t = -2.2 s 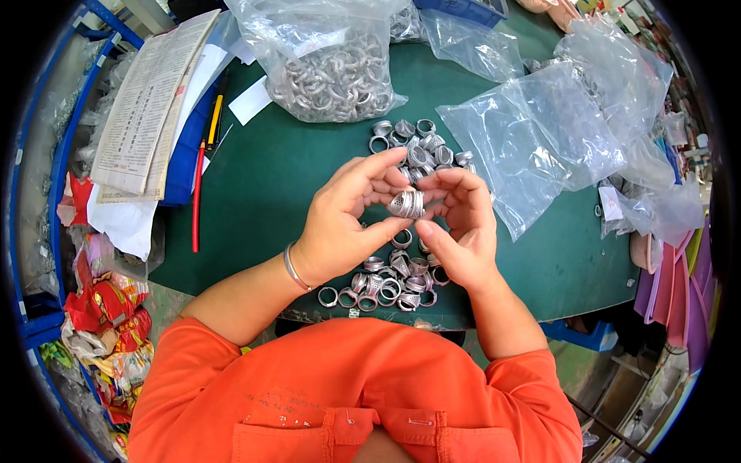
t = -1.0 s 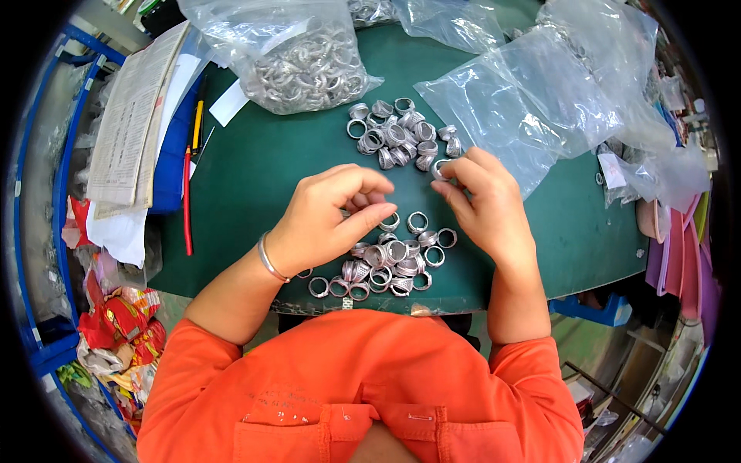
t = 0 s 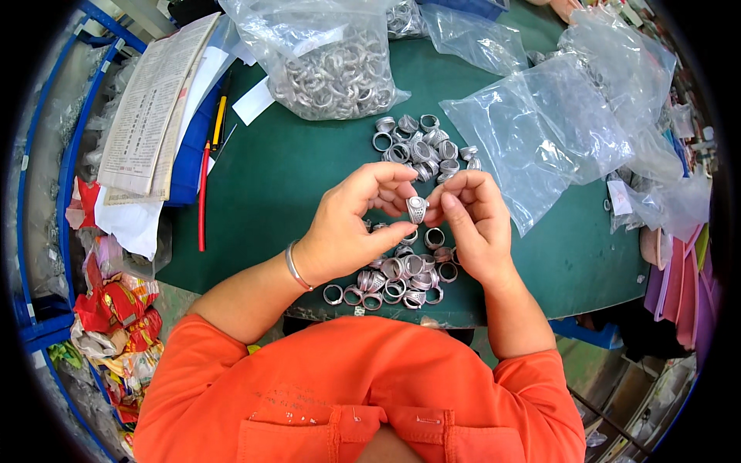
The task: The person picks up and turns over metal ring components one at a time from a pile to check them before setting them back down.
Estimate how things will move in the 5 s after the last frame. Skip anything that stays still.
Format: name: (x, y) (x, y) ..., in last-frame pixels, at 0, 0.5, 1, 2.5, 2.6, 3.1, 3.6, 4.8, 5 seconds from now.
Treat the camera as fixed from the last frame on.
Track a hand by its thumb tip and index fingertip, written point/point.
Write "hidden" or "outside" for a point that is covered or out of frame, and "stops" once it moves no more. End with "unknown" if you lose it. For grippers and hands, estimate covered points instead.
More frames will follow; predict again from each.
silver metal ring: (445, 179) (445, 179) (445, 179) (445, 179) (445, 179) (445, 179) (445, 179) (419, 207) (417, 206)
left hand: (409, 229)/(412, 174) (406, 221)/(416, 165) (413, 233)/(412, 169) (418, 242)/(420, 216) (418, 238)/(416, 201) (415, 236)/(417, 194) (407, 221)/(408, 177) (410, 229)/(414, 193) (409, 226)/(415, 191)
right hand: (444, 199)/(443, 185) (425, 224)/(442, 190) (433, 222)/(445, 196) (442, 230)/(443, 221) (437, 233)/(439, 225) (451, 208)/(451, 193) (431, 237)/(456, 192) (426, 224)/(423, 216) (425, 223)/(421, 219)

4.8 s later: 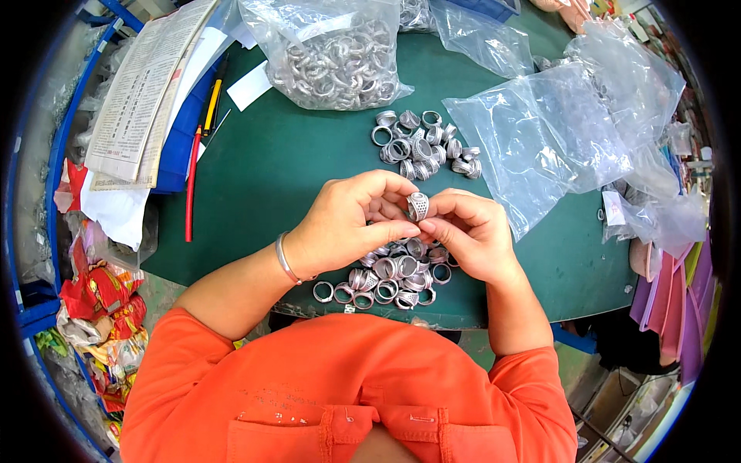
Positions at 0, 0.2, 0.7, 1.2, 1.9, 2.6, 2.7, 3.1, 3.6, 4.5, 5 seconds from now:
silver metal ring: (417, 206) (415, 206) (413, 207) (416, 215) (420, 215) (379, 217) hidden hidden hidden hidden hidden
silver metal ring: (460, 167) (460, 167) (460, 167) (460, 167) (460, 167) (462, 167) (461, 167) (420, 201) (417, 207) (418, 205) (419, 212)
left hand: (407, 228)/(413, 192) (406, 225)/(414, 190) (405, 223)/(412, 185) (407, 227)/(413, 179) (411, 231)/(411, 195) (394, 222)/(398, 209) (397, 228)/(399, 215) (410, 224)/(413, 182) (411, 225)/(411, 181) (408, 223)/(410, 176) (406, 228)/(411, 164)
right hand: (424, 225)/(421, 216) (423, 223)/(419, 219) (423, 225)/(416, 212) (422, 232)/(417, 218) (425, 228)/(448, 196) (478, 176)/(483, 165) (469, 175)/(474, 166) (428, 219)/(431, 210) (421, 223)/(421, 212) (426, 216)/(425, 208) (446, 200)/(436, 186)

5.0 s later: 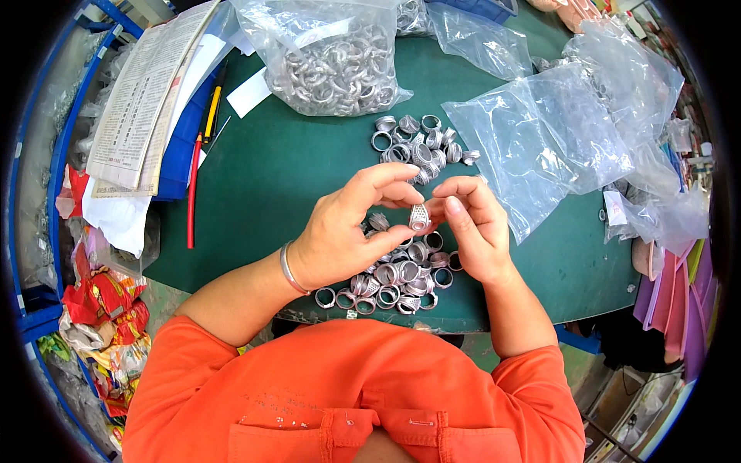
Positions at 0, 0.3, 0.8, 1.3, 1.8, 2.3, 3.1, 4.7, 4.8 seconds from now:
silver metal ring: hidden hidden hidden (489, 184) (461, 190) (430, 196) (422, 222) (426, 230) (427, 231)
left hand: (406, 233)/(410, 169) (401, 219)/(414, 171) (396, 211)/(404, 168) (409, 249)/(417, 226) (424, 253)/(436, 207) (416, 241)/(418, 210) (415, 229)/(407, 203) (410, 208)/(407, 202) (410, 210)/(408, 202)
right hand: (446, 204)/(436, 191) (425, 228)/(441, 190) (428, 230)/(449, 182) (472, 180)/(477, 175) (443, 203)/(450, 196) (438, 207)/(437, 195) (426, 230)/(426, 205) (427, 218)/(437, 187) (427, 217)/(436, 187)

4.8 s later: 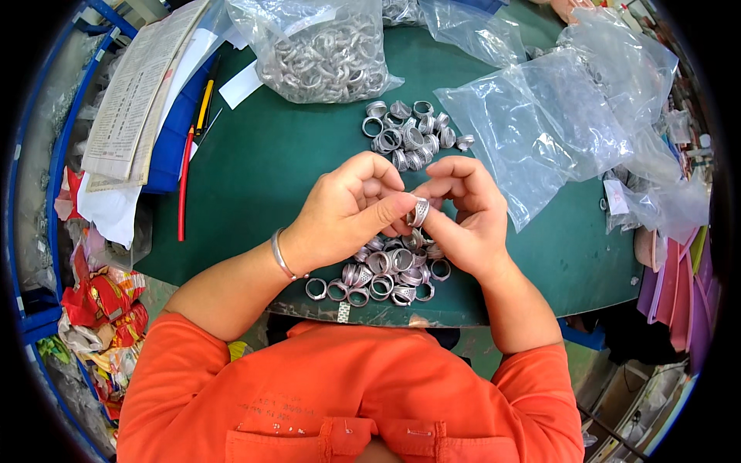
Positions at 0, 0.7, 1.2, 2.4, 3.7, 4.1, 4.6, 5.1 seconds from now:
silver metal ring: hidden hidden (428, 152) (429, 177) (416, 198) (409, 209) hidden hidden
silver metal ring: hidden hidden hidden (415, 175) (415, 175) (415, 175) (417, 181) (427, 190)
left hand: (402, 194)/(400, 187) (401, 206)/(401, 190) (405, 230)/(409, 214) (398, 219)/(400, 211) (395, 208)/(396, 193) (392, 206)/(395, 192) (380, 226)/(390, 227) (390, 221)/(396, 212)
right hand: (421, 202)/(429, 171) (427, 213)/(424, 206) (431, 161)/(434, 147) (434, 195)/(437, 189) (424, 215)/(445, 180) (414, 222)/(429, 193) (428, 180)/(430, 170) (432, 190)/(430, 174)

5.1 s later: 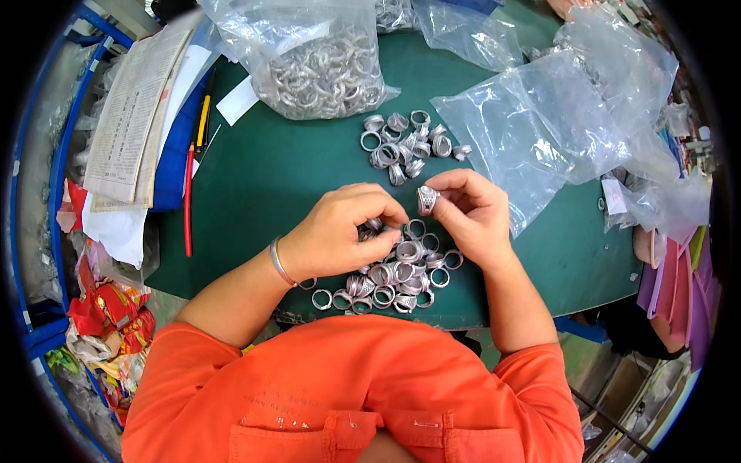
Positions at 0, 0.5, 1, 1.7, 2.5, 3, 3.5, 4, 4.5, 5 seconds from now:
silver metal ring: (426, 200) (475, 61) hidden hidden hidden hidden hidden hidden hidden hidden
silver metal ring: (461, 152) (461, 152) (461, 152) (404, 201) (404, 203) (415, 209) (411, 212) (415, 210) (411, 209) (371, 211)
left hand: (391, 232)/(397, 223) (395, 218)/(393, 213) (390, 217)/(391, 212) (399, 219)/(403, 185) (395, 220)/(407, 187) (394, 223)/(400, 197) (398, 230)/(396, 214) (399, 228)/(398, 220) (386, 204)/(383, 172) (377, 214)/(378, 204)
right hand: (431, 200)/(428, 185) (481, 60)/(470, 53) (472, 128)/(467, 121) (398, 227)/(411, 206) (404, 213)/(419, 195) (418, 205)/(404, 197) (414, 209)/(402, 200) (429, 193)/(408, 188) (413, 225)/(433, 168) (452, 169)/(450, 158)

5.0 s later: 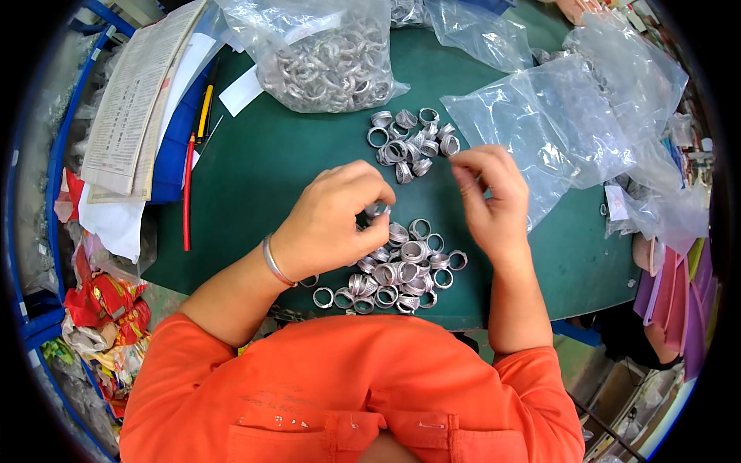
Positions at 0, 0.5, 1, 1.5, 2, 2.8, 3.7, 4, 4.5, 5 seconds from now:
silver metal ring: (421, 167) (430, 174) (409, 200) (408, 205) (410, 205) hidden hidden hidden hidden hidden
silver metal ring: (403, 172) (403, 172) (403, 172) (403, 172) (403, 172) (403, 168) (408, 201) (411, 198) stops
left hand: (382, 212)/(383, 203) (388, 208)/(381, 205) (404, 225)/(401, 189) (396, 219)/(389, 157) (386, 194)/(387, 166) (387, 217)/(385, 207) (400, 217)/(397, 181) (404, 220)/(394, 187) (400, 217)/(398, 184) (391, 202)/(391, 170)
right hand: (459, 169)/(458, 158) (427, 193)/(438, 186) (414, 218)/(417, 207) (433, 186)/(424, 182) (411, 223)/(449, 191) (408, 180)/(415, 171) (416, 224)/(440, 178) (416, 219)/(437, 178) (436, 190)/(434, 173) (415, 221)/(451, 170)

